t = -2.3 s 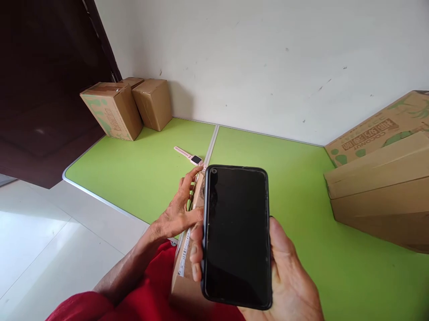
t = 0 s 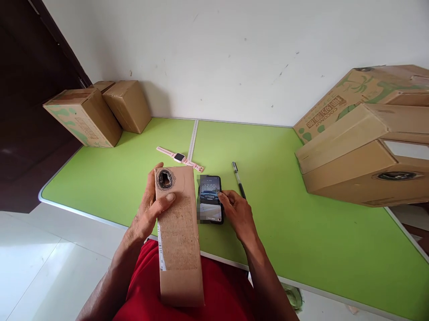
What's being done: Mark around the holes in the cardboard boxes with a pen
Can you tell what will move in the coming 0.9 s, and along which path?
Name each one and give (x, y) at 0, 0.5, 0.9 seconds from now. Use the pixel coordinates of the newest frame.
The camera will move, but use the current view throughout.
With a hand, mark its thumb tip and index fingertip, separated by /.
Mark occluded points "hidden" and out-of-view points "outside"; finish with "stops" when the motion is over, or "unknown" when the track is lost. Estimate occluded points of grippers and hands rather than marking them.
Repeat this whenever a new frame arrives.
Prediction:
narrow plain cardboard box with a hole: (179, 234) (294, 199) (418, 237)
left hand: (173, 190)/(164, 165) (331, 208)/(265, 127) (360, 266)/(325, 180)
right hand: (217, 191)/(219, 200) (261, 244)/(311, 198) (363, 258)/(368, 249)

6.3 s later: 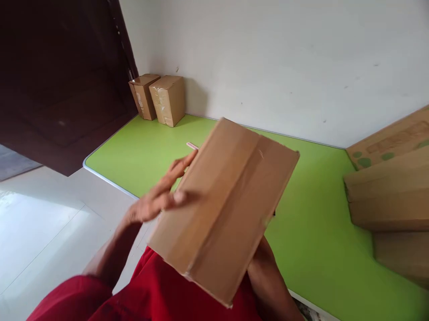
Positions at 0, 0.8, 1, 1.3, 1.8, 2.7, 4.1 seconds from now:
green-printed coconut cardboard box: (225, 210) (169, 245) (182, 261) (179, 258) (203, 206) (200, 216) (200, 228)

